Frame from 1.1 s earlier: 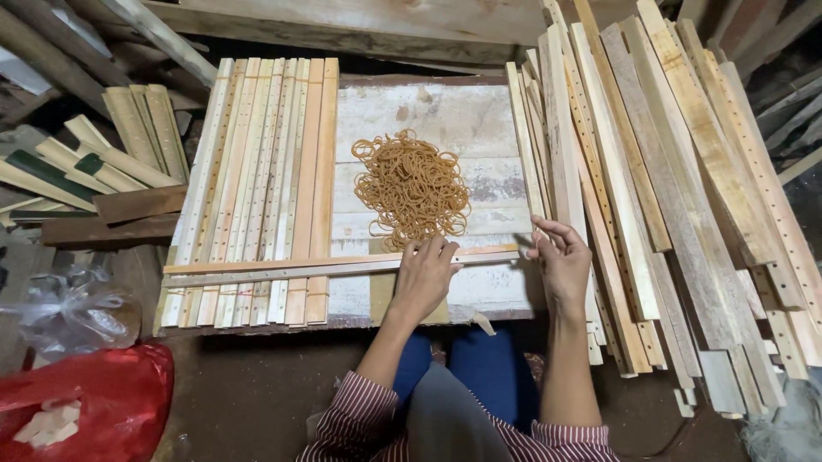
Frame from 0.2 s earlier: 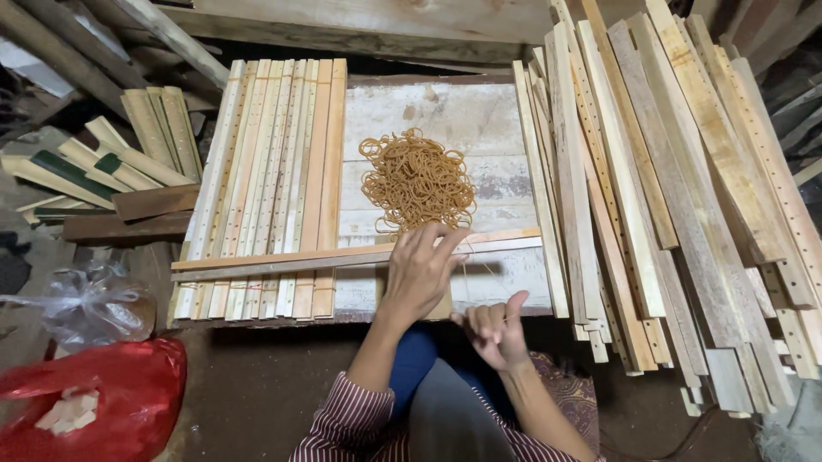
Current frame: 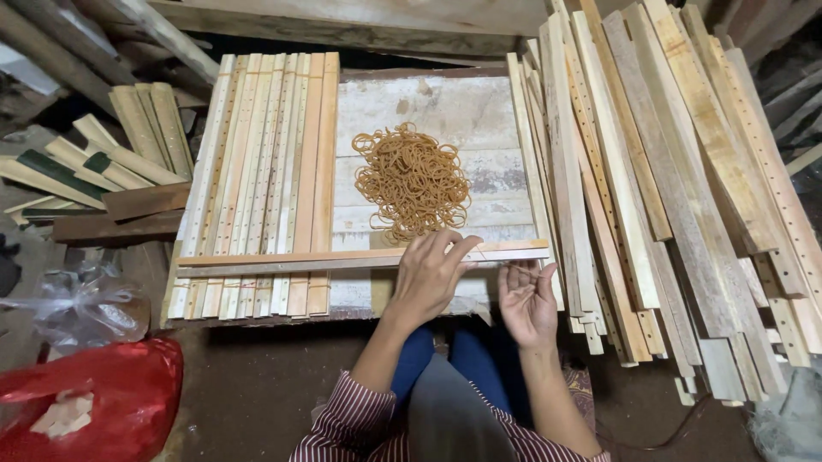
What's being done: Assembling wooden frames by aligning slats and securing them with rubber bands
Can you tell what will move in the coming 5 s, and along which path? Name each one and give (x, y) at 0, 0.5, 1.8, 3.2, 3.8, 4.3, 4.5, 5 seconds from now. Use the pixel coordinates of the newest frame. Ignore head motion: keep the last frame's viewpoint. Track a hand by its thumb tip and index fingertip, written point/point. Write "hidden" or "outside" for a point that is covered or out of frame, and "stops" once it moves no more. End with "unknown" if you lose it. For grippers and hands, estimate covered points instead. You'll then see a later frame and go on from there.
pair of drilled wooden slats: (363, 259) (364, 268) (348, 267) (404, 233) (339, 244) (339, 249) (339, 249) (320, 250)
tan rubber band: (489, 258) (488, 266) hidden hidden (214, 249) stops
left hand: (471, 264)/(478, 241) (473, 279)/(472, 249) (474, 293)/(472, 274) (298, 293)/(309, 252) (274, 255)/(283, 227) (471, 254)/(467, 229) (469, 254)/(465, 232) (470, 256)/(464, 238)
right hand: (552, 266)/(531, 258) (507, 284)/(513, 246) (480, 298)/(477, 271) (519, 197)/(537, 189) (496, 229)/(505, 219) (493, 239)/(511, 222) (491, 243)/(512, 223) (479, 218)/(480, 211)

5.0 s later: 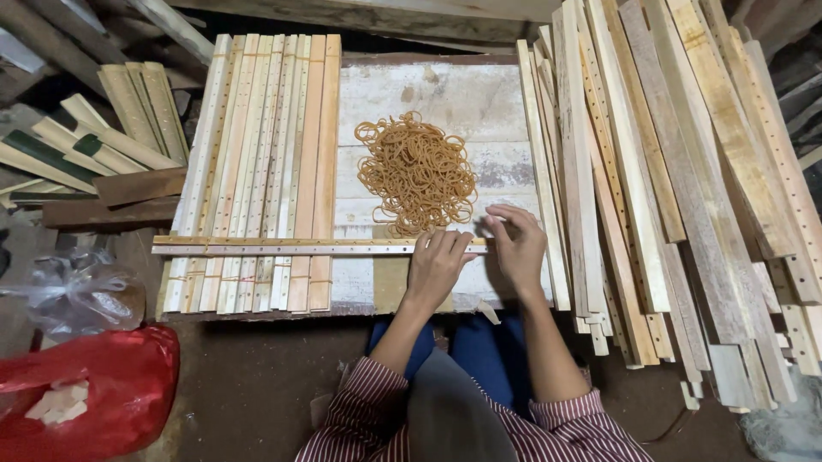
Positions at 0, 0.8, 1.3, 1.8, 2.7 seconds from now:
pair of drilled wooden slats: (321, 246) (325, 245) (324, 247) (327, 245) (347, 248)
tan rubber band: hidden (470, 198) (477, 225) (490, 264) (489, 251)
left hand: (475, 255)/(470, 236) (475, 251)/(466, 230) (471, 231)/(463, 196) (488, 246)/(488, 233) (488, 256)/(480, 237)
right hand: (486, 217)/(487, 210) (470, 199)/(473, 191) (489, 228)/(492, 219) (506, 273)/(499, 266) (470, 269)/(478, 270)

